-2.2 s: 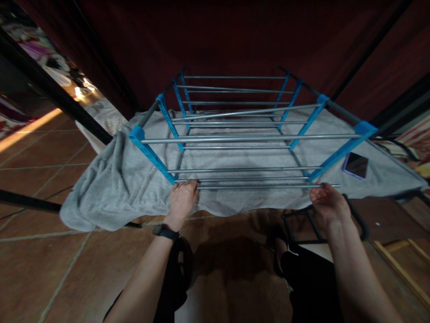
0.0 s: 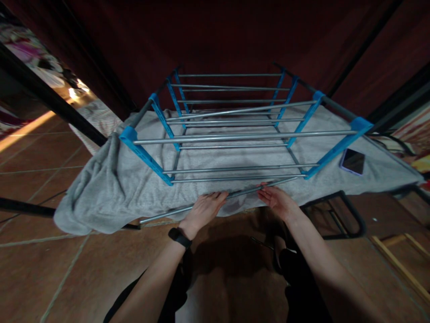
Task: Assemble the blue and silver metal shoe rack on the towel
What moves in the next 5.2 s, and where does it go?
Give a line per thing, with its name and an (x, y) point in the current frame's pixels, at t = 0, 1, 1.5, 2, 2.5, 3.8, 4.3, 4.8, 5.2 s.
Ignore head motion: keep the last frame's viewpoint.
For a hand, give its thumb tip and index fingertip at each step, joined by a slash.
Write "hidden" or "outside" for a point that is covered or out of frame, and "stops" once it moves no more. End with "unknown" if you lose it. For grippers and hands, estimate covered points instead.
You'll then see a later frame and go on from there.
silver metal rod: (232, 195) (231, 195) (235, 192) (237, 189) (237, 188) (237, 187) (237, 185) (238, 185) (237, 188)
left hand: (225, 203)/(228, 196) (221, 203)/(224, 197) (216, 200)/(218, 198) (209, 196)/(209, 195) (207, 194)/(206, 195) (193, 192)/(195, 190) (178, 186)/(180, 184) (174, 188)/(176, 185) (172, 194)/(173, 191)
right hand: (265, 188)/(266, 185) (290, 179)/(294, 177) (303, 177)/(306, 177) (308, 179)/(309, 179) stops

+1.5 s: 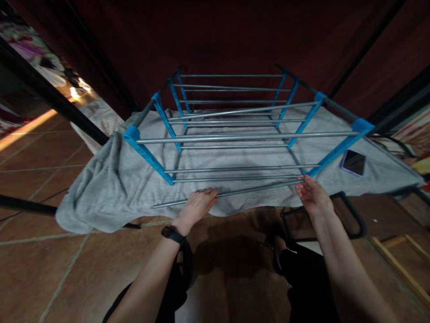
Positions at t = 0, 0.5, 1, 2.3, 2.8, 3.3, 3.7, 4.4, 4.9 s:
silver metal rod: (236, 192) (238, 189) (238, 188) (238, 187) (239, 185) (239, 185) (238, 188) (233, 185) (217, 181)
left hand: (217, 199)/(219, 198) (211, 195)/(211, 195) (208, 194)/(207, 194) (194, 192)/(196, 190) (180, 186)/(181, 183) (176, 187)/(178, 184) (174, 193)/(174, 190) (162, 181)/(160, 179) (146, 170)/(144, 173)
right hand: (304, 177)/(307, 178) (309, 180)/(310, 179) (310, 180)/(310, 179) (312, 181)/(313, 180) (313, 182)/(314, 180) (312, 182)/(313, 180) (311, 182)/(312, 180) (309, 184)/(311, 181) (296, 188)/(296, 184)

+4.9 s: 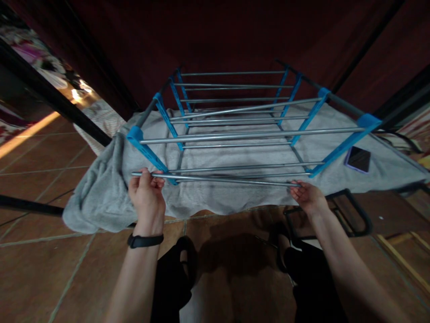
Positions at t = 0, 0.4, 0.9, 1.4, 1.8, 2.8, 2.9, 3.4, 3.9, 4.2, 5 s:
silver metal rod: (220, 180) (204, 177) (186, 172) (189, 168) (205, 171) (255, 171) (261, 180) (262, 193) (245, 186) stops
left hand: (150, 170)/(147, 173) (168, 167)/(167, 170) (189, 169)/(187, 167) (211, 176)/(206, 172) (226, 185)/(222, 179) (234, 198)/(239, 192) (234, 198)/(239, 192) (228, 201)/(235, 196) (217, 196)/(223, 190) (213, 195)/(218, 189) (200, 195)/(202, 192)
right hand: (299, 186)/(300, 182) (283, 186)/(281, 185) (260, 195)/(259, 198) (248, 201)/(246, 207) (242, 202)/(240, 210) (242, 204)/(238, 203) (243, 203)/(239, 202) (249, 199)/(244, 201) (264, 191)/(259, 190) (278, 179)/(273, 177) (302, 177)/(301, 176)

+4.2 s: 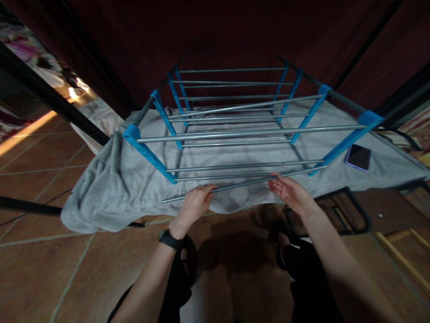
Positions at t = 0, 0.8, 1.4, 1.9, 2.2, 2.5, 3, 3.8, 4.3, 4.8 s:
left hand: (212, 194)/(218, 188) (199, 194)/(201, 191) (190, 195)/(192, 193) (184, 197)/(185, 196) (180, 198)/(181, 197) (178, 196)/(180, 193) (180, 198)/(177, 194) (172, 181)/(164, 194) unknown
right hand: (278, 177)/(273, 175) (302, 176)/(301, 174) (307, 177)/(307, 175) (311, 177)/(310, 175) (315, 177)/(314, 174) (317, 178)/(316, 175) (320, 179)/(320, 175) (315, 179)/(316, 176) stops

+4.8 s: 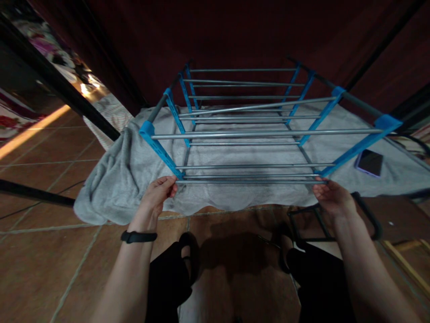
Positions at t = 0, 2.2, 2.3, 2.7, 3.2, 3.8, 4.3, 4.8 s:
silver metal rod: (246, 182) (244, 186) (245, 187) (248, 187) (239, 185) (248, 179) (260, 171) (271, 167)
left hand: (179, 178)/(176, 184) (208, 189)/(214, 182) (210, 190)/(216, 182) (214, 191)/(220, 182) (209, 191)/(218, 184) (226, 190)/(228, 184) (234, 186)/(235, 179) (249, 178)/(249, 171)

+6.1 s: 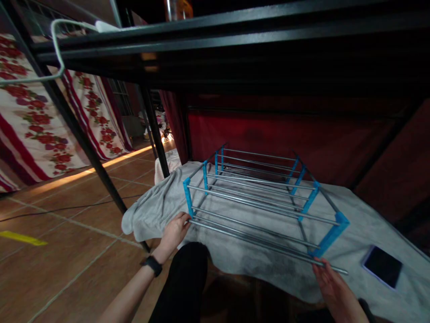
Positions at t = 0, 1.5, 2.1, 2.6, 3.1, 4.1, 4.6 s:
silver metal rod: (249, 242) (246, 247) (244, 240) (241, 242) (239, 240) (244, 243) (245, 243)
left hand: (190, 222)/(193, 222) (205, 240)/(213, 237) (210, 236)/(223, 231) (215, 240)/(226, 237) (221, 241)/(224, 238) (218, 239)/(221, 236) (209, 233)/(212, 233)
right hand: (327, 267)/(325, 265) (311, 259)/(310, 258) (310, 257)/(310, 258) (310, 257)/(317, 258) (311, 255)/(314, 258) (322, 261)/(325, 262) (325, 263)/(326, 263)

